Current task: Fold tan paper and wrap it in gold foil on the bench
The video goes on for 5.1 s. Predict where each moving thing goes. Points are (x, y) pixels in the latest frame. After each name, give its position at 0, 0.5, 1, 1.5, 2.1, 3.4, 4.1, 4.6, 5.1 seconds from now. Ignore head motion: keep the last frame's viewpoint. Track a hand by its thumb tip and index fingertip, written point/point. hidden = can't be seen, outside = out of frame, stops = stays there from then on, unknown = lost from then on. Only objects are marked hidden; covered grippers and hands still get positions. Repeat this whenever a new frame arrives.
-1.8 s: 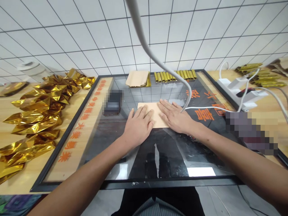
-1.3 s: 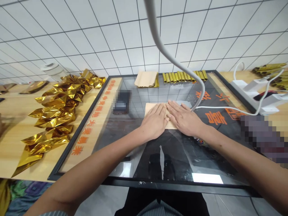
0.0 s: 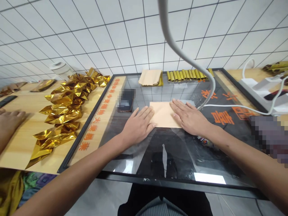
left hand: (154, 123)/(154, 111) (160, 140)/(157, 123) (161, 144)/(157, 128) (161, 149)/(158, 131) (162, 150)/(157, 133) (188, 150)/(184, 133) stops
right hand: (173, 114)/(170, 104) (160, 127)/(150, 117) (153, 115)/(146, 109) (156, 129)/(147, 122) (152, 114)/(146, 109) (178, 121)/(180, 99) (175, 101)/(179, 87) (179, 120)/(183, 97) (174, 101)/(178, 88)

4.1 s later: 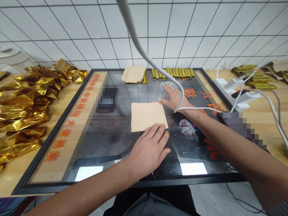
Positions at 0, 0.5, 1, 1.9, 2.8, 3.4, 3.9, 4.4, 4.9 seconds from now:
left hand: (171, 149)/(168, 132) (170, 148)/(168, 132) (171, 149)/(168, 133) (150, 153)/(145, 137) (149, 152)/(145, 137) (152, 150)/(148, 134) (160, 149)/(149, 128) (148, 131)/(149, 121) (150, 120)/(146, 108)
right hand: (159, 100)/(163, 86) (163, 119)/(167, 96) (159, 100)/(163, 86) (132, 121)/(134, 100) (157, 116)/(158, 101) (159, 141)/(154, 125) (160, 142)/(154, 125) (159, 141)/(153, 125) (154, 138)/(152, 120)

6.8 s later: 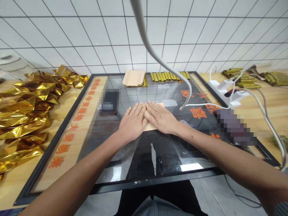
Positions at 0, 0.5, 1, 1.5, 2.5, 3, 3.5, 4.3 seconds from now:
tan paper sheet with gold foil side: (151, 116) (152, 116) (150, 113) (150, 112) (152, 114) (153, 109) (154, 118) (154, 119)
left hand: (146, 117)/(145, 107) (155, 130)/(154, 120) (152, 123)/(154, 123) (149, 118)/(147, 124) (138, 106)/(135, 103) (143, 106)/(141, 107) (164, 134)/(157, 131) (158, 130)/(158, 132)
right hand: (146, 115)/(146, 105) (161, 110)/(157, 103) (158, 120)/(152, 120) (157, 116)/(161, 121) (158, 104)/(165, 109) (163, 99)/(167, 101) (167, 102)/(163, 98) (153, 114)/(149, 105)

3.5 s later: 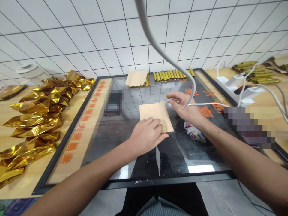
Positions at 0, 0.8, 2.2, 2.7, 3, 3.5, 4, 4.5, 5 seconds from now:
left hand: (166, 134)/(159, 131) (160, 130)/(160, 132) (159, 129)/(160, 128) (160, 129)/(161, 130) (160, 130)/(161, 130) (157, 130)/(159, 129) stops
right hand: (169, 101)/(165, 98) (155, 114)/(152, 104) (151, 116)/(146, 109) (155, 114)/(151, 104) (154, 117)/(148, 110) (154, 120)/(149, 109) (155, 114)/(152, 106) (156, 110)/(152, 104) (155, 113)/(151, 106)

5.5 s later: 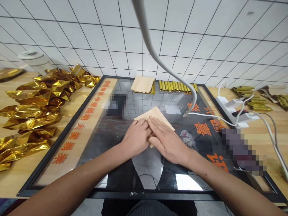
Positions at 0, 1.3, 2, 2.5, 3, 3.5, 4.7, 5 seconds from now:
left hand: (152, 135)/(152, 132) (152, 136)/(152, 133) (155, 135)/(154, 129) (154, 135)/(156, 127) (150, 131)/(153, 128) (151, 131)/(153, 124) (153, 135)/(153, 125) (153, 135)/(153, 127)
right hand: (150, 137)/(148, 118) (149, 142)/(149, 117) (154, 134)/(152, 115) (151, 137)/(151, 115) (153, 133)/(152, 117) (159, 126)/(159, 115) (159, 125)/(158, 115) (159, 128)/(159, 115)

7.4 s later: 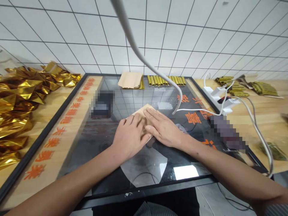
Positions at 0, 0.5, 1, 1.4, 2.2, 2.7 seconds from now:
tan paper sheet with gold foil side: (145, 122) (148, 127) (148, 125) (147, 126) (145, 126) (148, 126)
left hand: (148, 131)/(146, 121) (145, 129)/(145, 124) (145, 129)/(141, 124) (139, 125)/(143, 123) (138, 126)/(147, 113) (141, 128)/(147, 111)
right hand: (145, 129)/(142, 113) (156, 117)/(151, 109) (160, 114)/(160, 110) (152, 123)/(150, 120) stops

